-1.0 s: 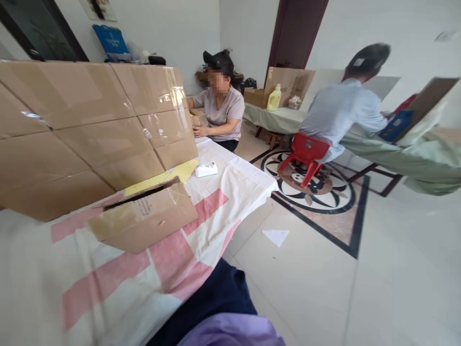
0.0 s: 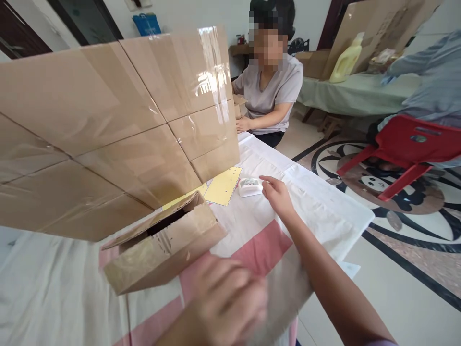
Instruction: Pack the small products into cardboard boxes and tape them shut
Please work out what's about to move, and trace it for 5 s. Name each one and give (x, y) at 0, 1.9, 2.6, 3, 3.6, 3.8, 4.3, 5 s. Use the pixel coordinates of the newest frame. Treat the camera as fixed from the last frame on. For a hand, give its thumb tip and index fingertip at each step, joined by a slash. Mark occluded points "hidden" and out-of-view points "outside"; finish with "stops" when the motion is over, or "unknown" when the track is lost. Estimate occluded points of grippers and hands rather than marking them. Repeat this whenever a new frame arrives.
white tape dispenser: (250, 187) (253, 196) stops
left hand: (248, 273)/(257, 269) (258, 220)/(258, 217) (258, 213)/(255, 201) (256, 211)/(255, 204) (255, 210)/(254, 203) (255, 210)/(254, 203) (256, 210)/(254, 203) (252, 212)/(255, 198)
right hand: (264, 184)/(259, 181) (257, 190)/(262, 200) (256, 194)/(262, 202) (256, 198)/(260, 202) (258, 205)/(262, 213) (261, 206)/(263, 214) (262, 206)/(266, 217) (260, 210)/(266, 220)

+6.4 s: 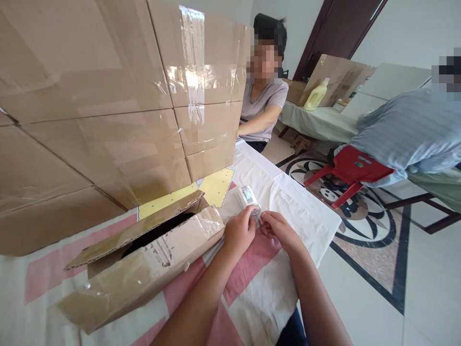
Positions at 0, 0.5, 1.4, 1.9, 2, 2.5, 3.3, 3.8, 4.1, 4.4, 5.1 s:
left hand: (252, 219)/(257, 208) (252, 219)/(258, 209) (256, 224)/(260, 207) (258, 224)/(259, 207) (257, 222)/(260, 208) (257, 217)/(262, 215) (257, 222)/(263, 223) (259, 225)/(264, 228) (257, 224)/(262, 227) (259, 227)/(266, 231) (255, 222)/(260, 209)
right hand: (260, 212)/(263, 224) (260, 212)/(264, 219) (262, 210)/(263, 217) (264, 217)/(266, 214) (265, 217)/(267, 213) (269, 219)/(269, 214) (266, 208)/(266, 221) (257, 210)/(261, 220) (258, 209)/(259, 221) (251, 211)/(253, 220) (255, 209)/(258, 224)

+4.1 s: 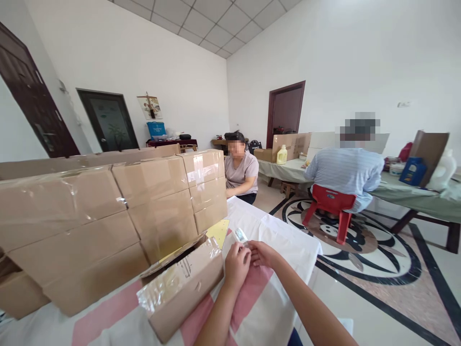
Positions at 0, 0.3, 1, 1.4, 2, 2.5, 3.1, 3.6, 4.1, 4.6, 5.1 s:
small cardboard box with printed flap: (183, 284) (183, 284) (183, 284) (183, 284) (183, 284) (183, 284) (183, 284) (195, 278) (183, 279) (183, 276) (182, 274)
left hand: (246, 253)/(251, 254) (248, 254)/(254, 257) (246, 252)/(248, 240) (247, 251)/(247, 243) (247, 253)/(246, 242) (250, 255)/(251, 249) (252, 254)/(254, 260) (187, 243)/(191, 253) (176, 246)/(171, 257) (180, 245)/(175, 255) (166, 253)/(162, 261)
right hand: (247, 242)/(249, 251) (243, 245)/(245, 252) (246, 243)/(249, 254) (245, 243)/(249, 255) (243, 246)/(247, 258) (244, 261)/(242, 266) (248, 257)/(247, 264) (223, 248)/(216, 233) (204, 261)/(196, 248) stops

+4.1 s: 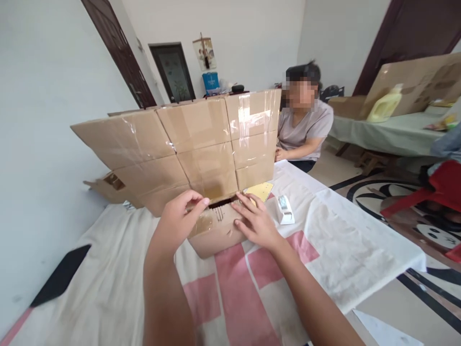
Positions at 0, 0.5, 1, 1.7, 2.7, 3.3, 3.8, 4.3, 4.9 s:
small cardboard box with printed flap: (218, 227) (219, 224) (218, 222) (219, 220) (217, 218) (219, 221) (244, 268) (359, 223) (262, 168)
left hand: (208, 199)/(204, 207) (215, 198)/(210, 205) (202, 201)/(199, 207) (198, 214)/(199, 213) (202, 211)/(202, 204) (202, 204)/(203, 195) (217, 221)/(221, 208) (207, 214)/(207, 220) (143, 215)/(144, 218)
right hand: (238, 220)/(231, 205) (237, 221)/(232, 202) (236, 219)/(232, 206) (234, 219)/(231, 207) (232, 220)/(230, 207) (236, 231)/(248, 191) (277, 303)/(274, 246) (375, 234)/(402, 225) (230, 179)/(232, 165)

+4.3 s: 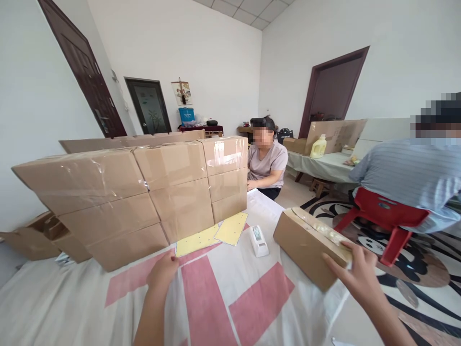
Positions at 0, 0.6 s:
small cardboard box with printed flap: (313, 247) (235, 204)
left hand: (178, 257)/(178, 265) (87, 273)/(88, 277)
right hand: (325, 255)/(340, 244) (205, 215)/(207, 200)

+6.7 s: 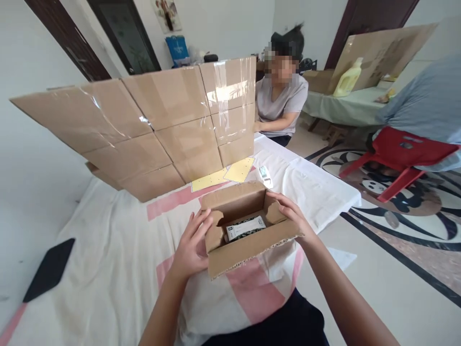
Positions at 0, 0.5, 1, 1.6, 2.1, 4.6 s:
small brown cardboard box: (246, 229) (239, 224) (239, 229) (205, 232) stops
left hand: (223, 254)/(211, 222) (210, 220)/(194, 200) (214, 229)/(218, 227) (160, 237)/(176, 240) (273, 258)/(273, 268) (272, 190)/(269, 183)
right hand: (281, 206)/(270, 194) (270, 197)/(276, 176) (277, 210)/(271, 190) (254, 203)/(257, 183) (277, 177)/(272, 181) (274, 184)/(275, 185)

